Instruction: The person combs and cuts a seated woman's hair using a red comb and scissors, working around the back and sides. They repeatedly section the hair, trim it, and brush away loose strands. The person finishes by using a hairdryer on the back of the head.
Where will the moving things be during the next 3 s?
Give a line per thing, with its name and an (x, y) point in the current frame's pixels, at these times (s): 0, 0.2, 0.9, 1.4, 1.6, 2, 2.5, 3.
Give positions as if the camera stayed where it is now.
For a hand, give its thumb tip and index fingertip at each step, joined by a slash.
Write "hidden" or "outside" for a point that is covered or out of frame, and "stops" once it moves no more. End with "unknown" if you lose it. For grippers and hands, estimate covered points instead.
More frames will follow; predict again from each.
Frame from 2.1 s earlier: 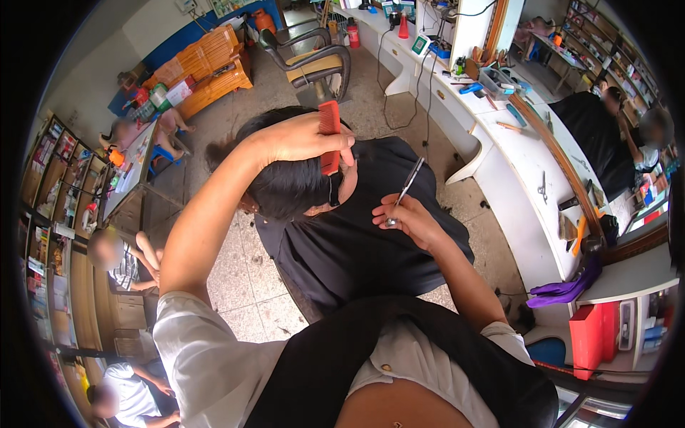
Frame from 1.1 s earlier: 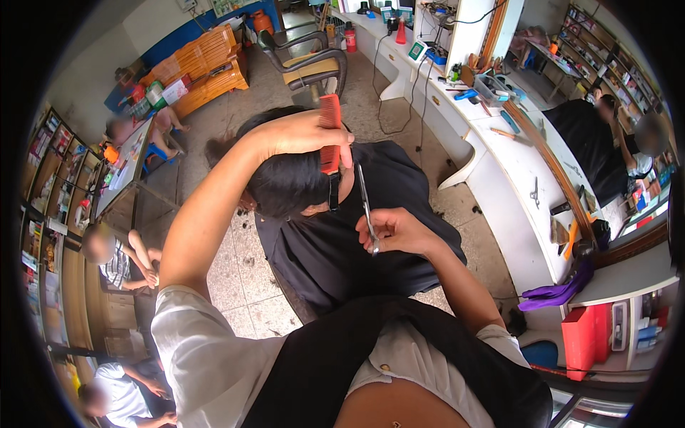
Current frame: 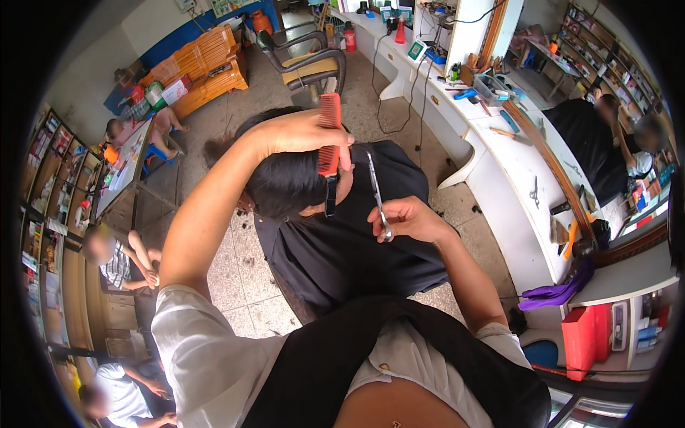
red comb with black handle: (330, 152) (330, 152) (329, 152) (330, 150) (329, 150) (329, 152) (329, 147) (342, 134)
silver hair scissors: (378, 198) (376, 210) (376, 200) (384, 202) (380, 203) (380, 198) (398, 201) (400, 178)
left hand: (351, 142)/(344, 163) (352, 139)/(346, 160) (353, 139)/(349, 162) (353, 137)/(349, 159) (353, 138)/(347, 154) (352, 140)/(347, 152) (353, 128)/(351, 153) (356, 217)/(335, 194)
right hand: (382, 236)/(370, 222) (382, 247)/(368, 231) (382, 234)/(371, 224) (389, 236)/(377, 225) (389, 240)/(376, 225) (388, 235)/(375, 221) (361, 194)/(352, 185) (369, 170)/(364, 161)

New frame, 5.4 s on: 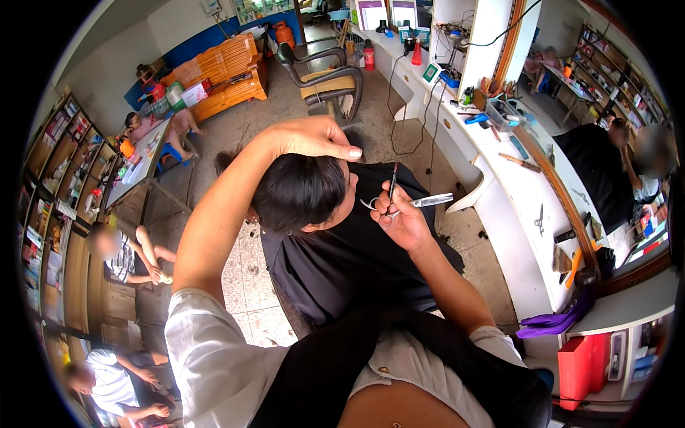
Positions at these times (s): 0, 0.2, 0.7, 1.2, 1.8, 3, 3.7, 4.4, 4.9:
red comb with black handle: (393, 184) (346, 153) (341, 160) stops
silver hair scissors: (415, 203) (406, 207) (377, 217) (378, 196) (378, 195) (379, 196) (378, 204) (376, 193) (391, 183)
left hand: (357, 159)/(343, 160) (357, 156)/(345, 158) (357, 150)/(357, 161) (360, 152)/(357, 165) (359, 154)/(356, 168) (360, 149)/(359, 165) stops
right hand: (396, 187)/(380, 186) (373, 191)/(362, 188) (380, 250)/(374, 238) (377, 229)/(370, 220) (381, 229)/(371, 217) (386, 230)/(375, 220) (381, 237)/(372, 225) (379, 227)/(369, 216) (389, 205)/(381, 195)

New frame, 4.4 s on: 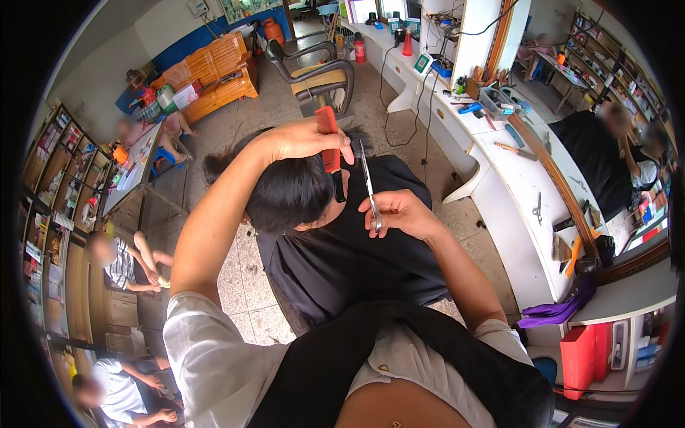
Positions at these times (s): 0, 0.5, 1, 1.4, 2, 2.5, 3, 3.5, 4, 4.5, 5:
red comb with black handle: (331, 154) (330, 156) (337, 141) (313, 153) (334, 202) (338, 145) (344, 148) (336, 130) (342, 138) (360, 135) (319, 122)
silver hair scissors: (369, 189) (385, 178) (400, 192) (389, 199) (393, 223) (375, 143) (398, 158) (385, 142) (393, 147) (402, 151) (395, 152)
left hand: (352, 143)/(350, 160) (352, 143)/(350, 161) (353, 131)/(350, 153) (352, 199)/(352, 194) (326, 148)/(311, 137) (322, 141)/(324, 130) (317, 144)/(307, 113) (322, 142)/(316, 134) (318, 98)/(315, 102) (334, 118)/(332, 133) (334, 114)/(337, 129)
right hand: (373, 224)/(362, 213) (383, 201)/(374, 191) (362, 182)/(351, 184) (358, 193)/(350, 189) (371, 199)/(368, 185) (350, 150)/(347, 158) (372, 161)/(359, 173) (357, 145)/(348, 155) (369, 150)/(359, 163) (382, 147)/(369, 156) (375, 149)/(369, 161)

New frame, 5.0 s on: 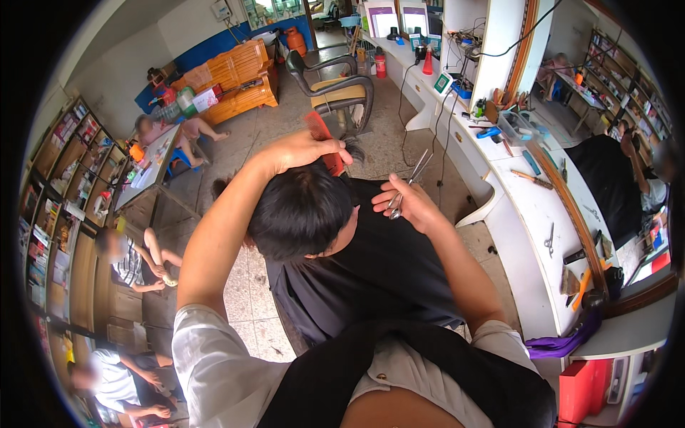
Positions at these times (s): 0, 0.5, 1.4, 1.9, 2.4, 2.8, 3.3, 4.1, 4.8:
red comb with black handle: (331, 153) (335, 158) (336, 161) (337, 163) (336, 161) (336, 161) (355, 143) (404, 215) (358, 222)
silver hair scissors: (408, 185) (366, 190) (392, 208) (380, 189) (376, 196) (376, 191) (436, 190) (426, 235) (363, 268)
left hand: (347, 146)/(349, 160) (348, 155)/(351, 167) (346, 156)/(352, 168) (349, 158)/(354, 171) (347, 155)/(352, 168) (348, 157)/(354, 169) (369, 118)/(381, 138) (293, 156)/(300, 139) (260, 146)/(269, 128)
right hand: (388, 182)/(382, 192) (373, 223)/(367, 216) (396, 231)/(383, 222) (383, 219)/(372, 211) (385, 229)/(372, 223) (378, 221)/(367, 214) (418, 171)/(401, 169) (400, 240)/(406, 231) (340, 260)/(353, 243)

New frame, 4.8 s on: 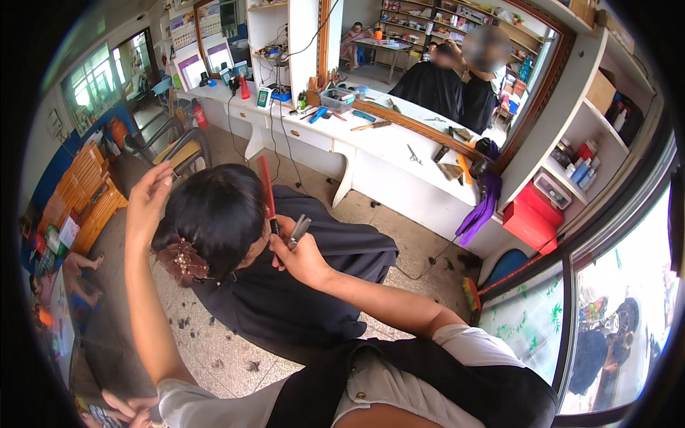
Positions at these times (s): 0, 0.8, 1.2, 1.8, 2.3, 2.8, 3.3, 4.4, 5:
red comb with black handle: (270, 201) (296, 157) (257, 161) (269, 177) (280, 191) (285, 185) (302, 210) (312, 201) (285, 177)
silver hair scissors: (295, 234) (348, 183) (307, 156) (306, 173) (318, 218) (334, 199) (342, 219) (335, 197) (306, 172)
left hand: (168, 179)/(167, 163) (163, 175)/(172, 171) (196, 176)/(206, 176) (222, 154)/(242, 161) (229, 168)/(233, 175) (230, 174)/(231, 178) (234, 166)/(236, 172) (221, 164)/(229, 165) (215, 148)/(228, 148)
right hand: (275, 238)/(275, 222) (315, 190)/(313, 175) (287, 168)/(278, 159) (309, 187)/(309, 186) (290, 220)/(296, 212) (303, 205)/(307, 204) (312, 221)/(314, 220) (317, 204)/(316, 197) (292, 182)/(287, 174)

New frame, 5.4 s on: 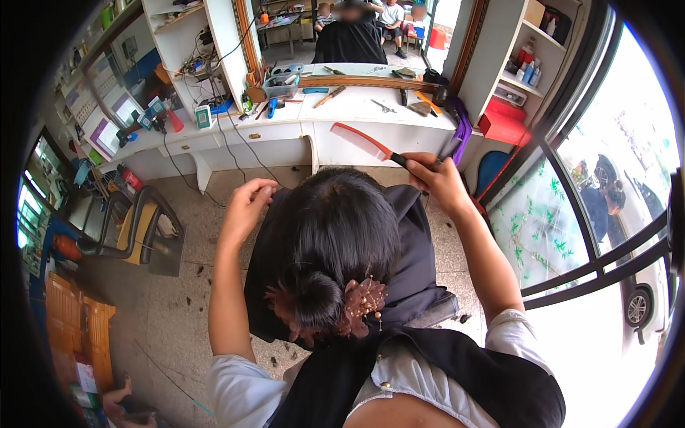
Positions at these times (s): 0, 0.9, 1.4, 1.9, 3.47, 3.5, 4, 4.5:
red comb with black handle: (372, 146) (414, 220) (424, 248) (414, 192) (368, 183) (368, 192) (392, 263) (383, 250)
silver hair scissors: (444, 155) (478, 235) (486, 254) (476, 228) (403, 202) (402, 207) (418, 254) (410, 261)
left hand: (273, 184)/(278, 184) (277, 202)/(281, 206) (281, 214)/(285, 220) (277, 202)/(282, 207) (246, 238)/(249, 230) (246, 240)/(248, 233) (245, 283)/(248, 271) (235, 253)/(236, 246)
right hand: (408, 165)/(402, 162) (445, 234)/(438, 229) (453, 259)/(445, 255) (437, 226)/(430, 217) (376, 195)/(373, 187) (378, 199)/(375, 192) (411, 246)/(402, 241) (399, 246)/(394, 234)

